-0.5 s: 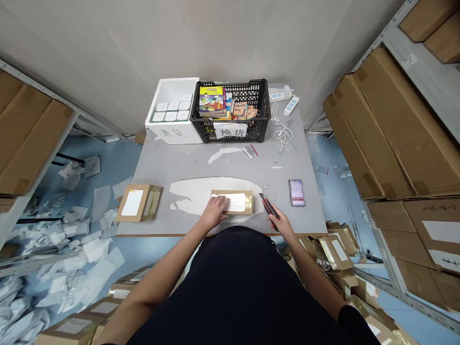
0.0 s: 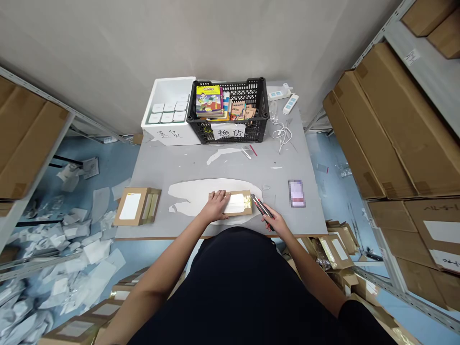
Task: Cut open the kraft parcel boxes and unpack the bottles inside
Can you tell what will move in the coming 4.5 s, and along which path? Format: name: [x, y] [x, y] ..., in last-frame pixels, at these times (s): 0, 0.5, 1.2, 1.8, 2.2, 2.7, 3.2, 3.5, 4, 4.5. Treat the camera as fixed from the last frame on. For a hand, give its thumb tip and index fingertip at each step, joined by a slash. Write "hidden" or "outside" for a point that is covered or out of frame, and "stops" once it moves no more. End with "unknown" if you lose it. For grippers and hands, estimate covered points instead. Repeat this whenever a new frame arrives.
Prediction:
red and black utility knife: [262, 208] [262, 208] [263, 211] [263, 219] [270, 215] [248, 190] [253, 205] [251, 201] [258, 202] [258, 211]
left hand: [227, 217]/[231, 194] [228, 216]/[230, 194] [228, 217]/[230, 194] [228, 217]/[230, 194] [230, 216]/[229, 193] [229, 213]/[224, 199] [219, 200]/[215, 185] [218, 202]/[211, 188] [223, 220]/[228, 198] [229, 218]/[233, 196]
right hand: [263, 216]/[264, 204] [261, 218]/[261, 201] [265, 223]/[262, 205] [263, 230]/[262, 213] [265, 224]/[269, 214] [244, 193]/[247, 190] [248, 208]/[252, 203] [247, 204]/[250, 201] [254, 207]/[258, 199] [257, 221]/[259, 204]

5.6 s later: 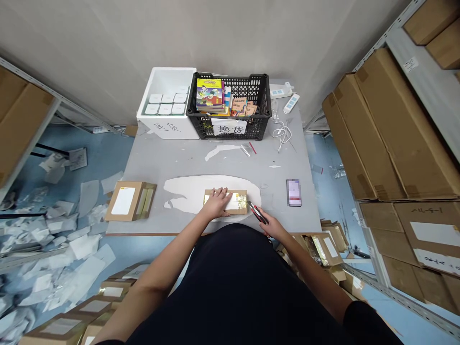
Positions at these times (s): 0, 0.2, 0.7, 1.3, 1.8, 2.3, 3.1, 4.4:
red and black utility knife: [259, 215] [258, 215] [258, 221] [268, 221] [272, 199] [265, 204] stops
right hand: [258, 224]/[257, 207] [258, 226]/[258, 209] [257, 231]/[258, 213] [267, 230]/[268, 214] [271, 205]/[275, 200] [233, 205]/[227, 196] [228, 199]/[221, 189] [229, 183]/[229, 180]

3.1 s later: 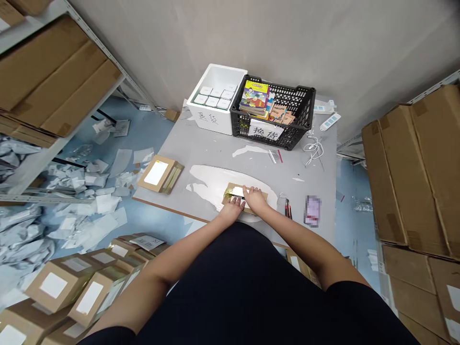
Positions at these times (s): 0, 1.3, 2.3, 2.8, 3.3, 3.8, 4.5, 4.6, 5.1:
kraft parcel box: [244, 198] [245, 202] [245, 202] [244, 203] [242, 196] [246, 188] stops
green and white product box: hidden [246, 202] [246, 202] [238, 202] [237, 192] [239, 182] [236, 180] [235, 179] [223, 182]
small crumpled white packet: hidden [237, 195] [237, 195] [237, 195] [239, 188] [248, 182] [247, 188] [245, 191] [244, 190]
left hand: [238, 209]/[244, 204] [239, 226]/[245, 215] [223, 199]/[224, 195] [227, 198]/[217, 182] [221, 183]/[221, 182] [224, 175]/[220, 167] [235, 187]/[224, 166] [233, 186]/[223, 163] [216, 193]/[215, 162]
right hand: [249, 197]/[244, 186] [253, 183]/[253, 180] [264, 209]/[264, 208] [248, 206]/[245, 195] [247, 202]/[245, 190] [246, 193]/[245, 179] [242, 196]/[253, 176] [245, 196]/[259, 178] [227, 200]/[231, 171]

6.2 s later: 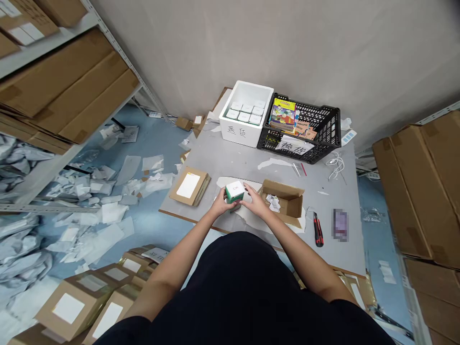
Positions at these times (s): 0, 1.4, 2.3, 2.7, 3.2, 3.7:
left hand: [237, 203]/[230, 187] [231, 199]/[228, 189] [232, 199]/[231, 200] [233, 200]/[231, 203] [238, 205]/[234, 195] [238, 205]/[235, 194]
right hand: [241, 202]/[242, 182] [239, 201]/[234, 196] [241, 205]/[236, 199] [240, 207]/[236, 199] stops

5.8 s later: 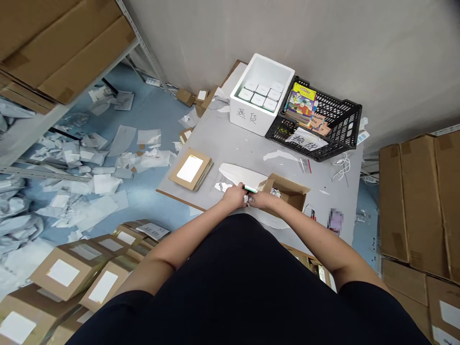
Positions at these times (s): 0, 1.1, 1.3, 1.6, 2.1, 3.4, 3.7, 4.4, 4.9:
green and white product box: [248, 195] [248, 195] [248, 193] [249, 192] [248, 190] [247, 189] [244, 186] [241, 181] [244, 183]
cream bottle with steel lid: hidden hidden hidden hidden [248, 196] [248, 195] [256, 185] [286, 194] [289, 204]
left hand: [245, 205]/[245, 195] [246, 205]/[247, 194] [245, 205]/[247, 194] [245, 205]/[247, 194] [245, 204]/[246, 193] [244, 194]/[242, 187] [245, 187]/[242, 190] [242, 184]/[237, 176] [283, 221]/[275, 194]
right hand: [250, 203]/[249, 200] [252, 204]/[249, 200] [252, 204]/[249, 200] [253, 205]/[249, 199] [255, 202]/[253, 200] [251, 202]/[246, 190] [255, 195]/[254, 179] [299, 189]/[302, 172] [316, 197]/[309, 181]

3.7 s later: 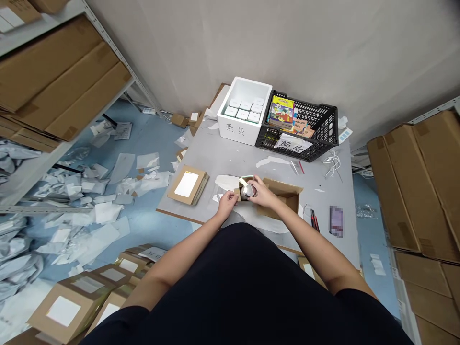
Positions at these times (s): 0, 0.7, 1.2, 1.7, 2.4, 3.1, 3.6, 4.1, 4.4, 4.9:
green and white product box: [239, 194] [234, 188] [238, 190] [238, 190] [238, 190] [238, 190] [238, 190] [238, 190] [236, 187] [234, 184]
cream bottle with steel lid: [249, 191] [271, 192] [275, 201] [289, 215] [283, 214] [270, 209] [263, 211] [261, 212] [255, 205] [246, 194]
left hand: [239, 194]/[237, 197] [234, 191]/[229, 184] [272, 218]/[263, 195] [278, 228]/[282, 214] [275, 235]/[267, 207] [253, 225]/[265, 216] [253, 230]/[253, 210] [240, 206]/[238, 202] [238, 189]/[227, 180] [231, 184]/[233, 186]
right hand: [249, 200]/[246, 185] [280, 186]/[283, 171] [295, 190]/[289, 178] [312, 201]/[293, 190] [310, 201]/[294, 188] [294, 194]/[305, 174] [276, 205]/[280, 188] [267, 222]/[271, 200] [260, 217]/[263, 198] [250, 205]/[251, 188]

